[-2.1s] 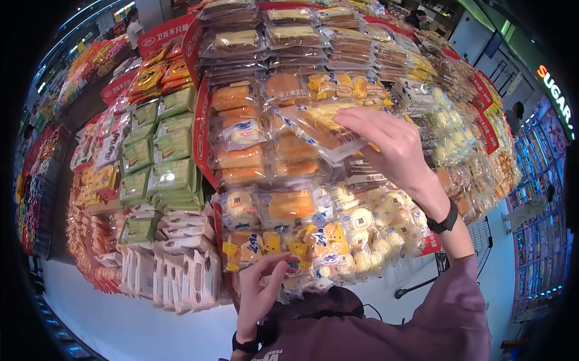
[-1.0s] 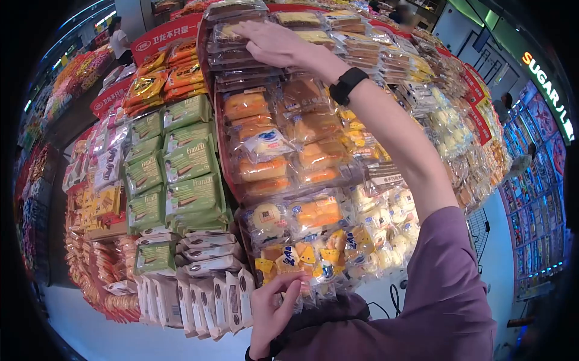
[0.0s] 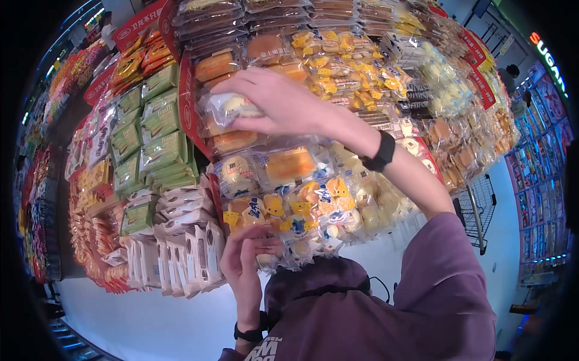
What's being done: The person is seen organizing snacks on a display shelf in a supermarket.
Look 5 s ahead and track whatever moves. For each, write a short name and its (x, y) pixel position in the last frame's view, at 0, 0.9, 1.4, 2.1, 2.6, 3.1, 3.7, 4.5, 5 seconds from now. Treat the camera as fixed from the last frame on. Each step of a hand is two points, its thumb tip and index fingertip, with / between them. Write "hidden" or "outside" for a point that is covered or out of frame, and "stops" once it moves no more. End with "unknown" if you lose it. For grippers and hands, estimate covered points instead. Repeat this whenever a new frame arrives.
blueberry steamed cake packet: (230, 109) (370, 196) (370, 199) (345, 252) (300, 265) (256, 239) stops
yellow mini bread pack: (253, 212) (253, 212) (253, 212) (253, 212) (248, 190) (302, 181) (312, 193) (342, 200) (350, 207)
left hand: (246, 238)/(256, 225) (383, 212)/(371, 185) (382, 211)/(373, 187) (354, 267)/(343, 240) (306, 280)/(291, 256) (260, 245)/(225, 232) (325, 229)/(293, 203) (355, 209)/(334, 188) (350, 218)/(352, 194)
right hand: (232, 126)/(215, 93) (388, 204)/(386, 177) (384, 206)/(382, 180) (304, 227)/(286, 198) (258, 209)/(241, 188) (296, 186)/(289, 161) (313, 217)/(307, 179) (362, 199)/(356, 173) (370, 207)/(370, 190)

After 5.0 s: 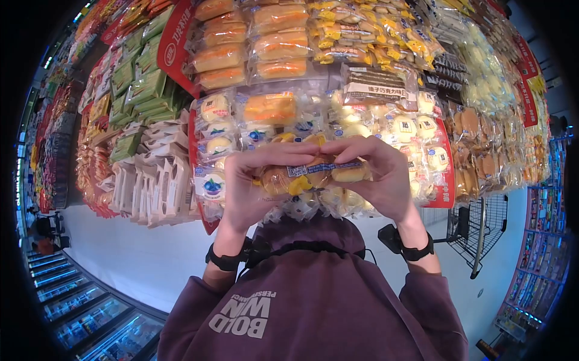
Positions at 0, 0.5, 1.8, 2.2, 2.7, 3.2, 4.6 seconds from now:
yellow mini bread pack: (309, 171) (314, 151) (322, 148) (321, 164) (325, 168) (384, 117) outside
left hand: (304, 185)/(309, 155) (299, 140)/(304, 136) (326, 166)/(312, 137) (318, 179)/(313, 145) (311, 178)/(328, 166) (316, 158)/(335, 134) (314, 158)/(328, 143)
right hand: (332, 178)/(335, 156) (370, 141)/(379, 108) (341, 167)/(340, 136) (343, 180)/(345, 143) (372, 150)/(361, 127) (408, 110)/(415, 87) outside

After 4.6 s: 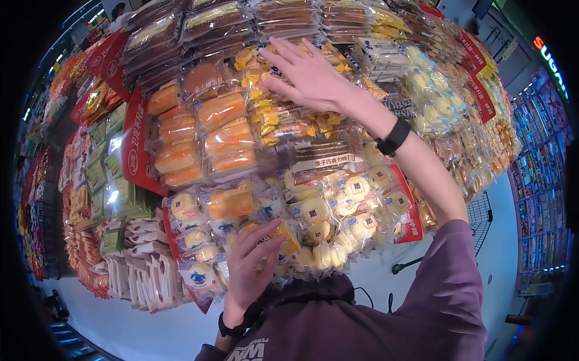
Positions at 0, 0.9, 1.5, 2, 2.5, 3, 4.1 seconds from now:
hazelnut chocolate cake pack: (326, 156) (326, 156) (326, 156) (319, 155) (292, 204) (250, 235) (212, 274)
left hand: (275, 248)/(283, 236) (285, 251)/(293, 242) (286, 251)/(294, 241) (284, 254)/(291, 244) (263, 244)/(257, 220) (237, 252)/(232, 236) (205, 293)/(190, 266)
right hand: (267, 87)/(267, 48) (369, 93)/(358, 67) (344, 91)/(335, 63) (328, 172)/(316, 147) (314, 217)/(292, 203) (284, 250)/(290, 202) (231, 290)/(225, 252)

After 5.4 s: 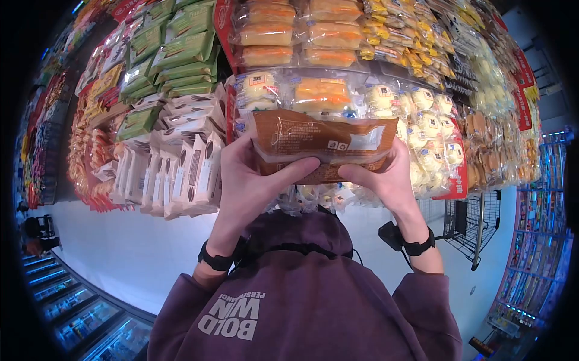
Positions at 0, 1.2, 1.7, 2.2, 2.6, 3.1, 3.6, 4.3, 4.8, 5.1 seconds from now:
hazelnut chocolate cake pack: (321, 144) (471, 156) (475, 156) (482, 160) (465, 147) (446, 140) (441, 140) (440, 152) (435, 140) (436, 148)
left hand: (315, 162)/(300, 131) (455, 176)/(460, 158) (472, 149)/(473, 133) (457, 163)/(462, 142) (444, 158)/(436, 139) (436, 149)/(422, 134) (432, 144)/(419, 128) (428, 153)/(416, 142) (415, 146)/(403, 134) (417, 166)/(408, 149)
right hand: (336, 172)/(345, 129) (460, 178)/(475, 144) (482, 156)/(469, 136) (477, 171)/(484, 147) (473, 154)/(467, 120) (441, 171)/(440, 119) (437, 169)/(442, 117) (435, 179)/(444, 130) (441, 167)/(450, 131) (442, 171)/(442, 143)

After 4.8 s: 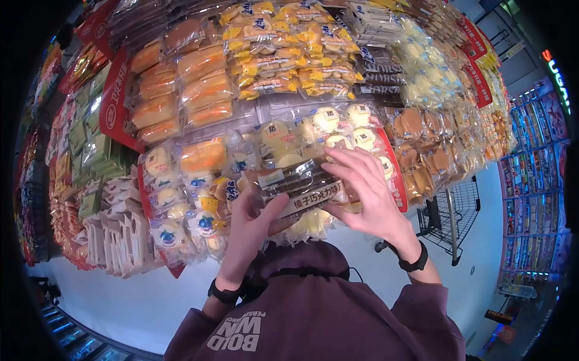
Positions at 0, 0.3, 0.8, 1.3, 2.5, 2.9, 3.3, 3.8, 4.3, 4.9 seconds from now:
yellow mini bread pack: (222, 194) (222, 194) (222, 194) (222, 194) (222, 194) (222, 194) (222, 194) (222, 194) (222, 194) (237, 196)
hazelnut chocolate cake pack: (301, 187) (308, 194) (402, 181) (438, 4) (436, 15) hidden hidden hidden hidden hidden
left hand: (283, 197)/(279, 181) (297, 213)/(290, 194) (352, 197)/(344, 182) (399, 165)/(386, 155) (377, 167)/(374, 163) (339, 193)/(342, 187) (321, 221)/(326, 216) (285, 247)/(291, 241) (261, 246)/(264, 238) (260, 243)/(264, 233)
right hand: (329, 207)/(326, 168) (329, 213)/(312, 187) (432, 190)/(419, 158) (443, 13)/outside (446, 38)/(442, 25) (434, 141)/(434, 120) (431, 137)/(429, 121) (408, 142)/(408, 123) (337, 163)/(331, 137) (253, 210)/(224, 182)

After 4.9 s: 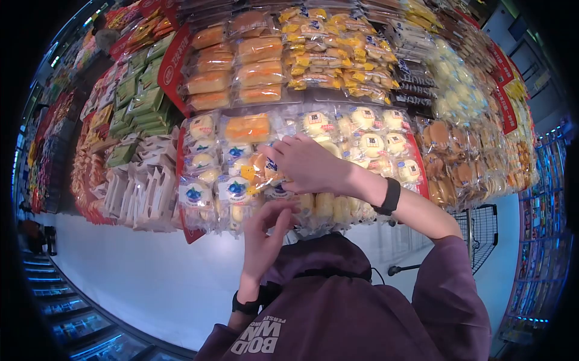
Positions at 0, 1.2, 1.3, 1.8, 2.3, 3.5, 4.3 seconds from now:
yellow mini bread pack: (271, 170) (330, 195) (329, 196) (328, 185) (351, 179) (350, 185) (351, 195)
left hand: (287, 211)/(293, 204) (325, 206)/(338, 192) (325, 205)/(337, 190) (323, 181)/(316, 170) (328, 186)/(315, 154) (338, 202)/(329, 178) (339, 209)/(333, 186)
right hand: (285, 185)/(264, 151) (347, 202)/(353, 190) (348, 201)/(352, 187) (383, 173)/(386, 148) (361, 194)/(366, 176) (355, 202)/(358, 181) (354, 219)/(368, 188)

